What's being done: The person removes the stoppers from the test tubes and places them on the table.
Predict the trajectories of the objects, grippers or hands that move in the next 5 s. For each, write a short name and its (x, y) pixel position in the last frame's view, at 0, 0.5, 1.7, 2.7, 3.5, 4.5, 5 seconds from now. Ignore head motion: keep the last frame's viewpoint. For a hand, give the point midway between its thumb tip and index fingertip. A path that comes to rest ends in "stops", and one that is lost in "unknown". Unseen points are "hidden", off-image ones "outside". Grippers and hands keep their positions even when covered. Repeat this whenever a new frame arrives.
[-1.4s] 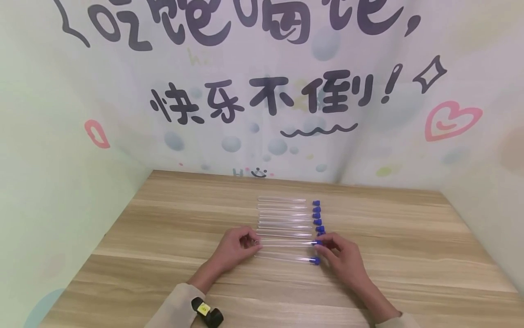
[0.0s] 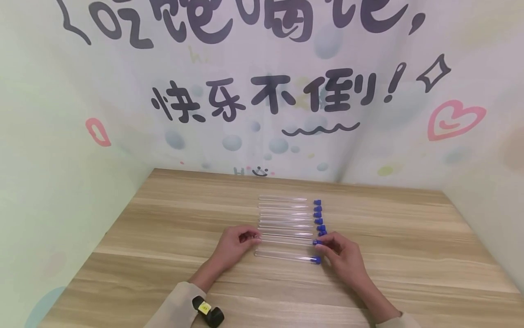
left hand: (260, 238) (260, 237) (258, 235) (261, 238) (260, 237) (262, 238) (265, 247)
right hand: (316, 245) (316, 244) (324, 237) (325, 243) (324, 242) (322, 243) (314, 257)

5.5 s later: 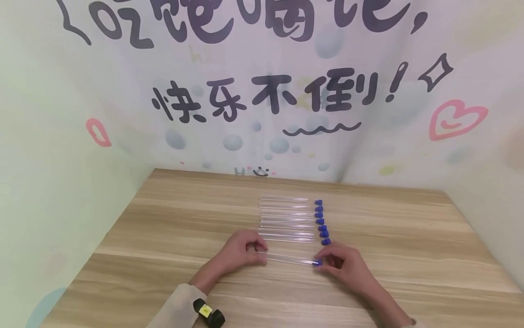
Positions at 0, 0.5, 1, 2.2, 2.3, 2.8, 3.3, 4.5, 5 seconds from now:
blue stopper: (318, 263) (318, 263) (318, 259) (320, 254) stops
right hand: (315, 264) (317, 264) (317, 260) (315, 255) stops

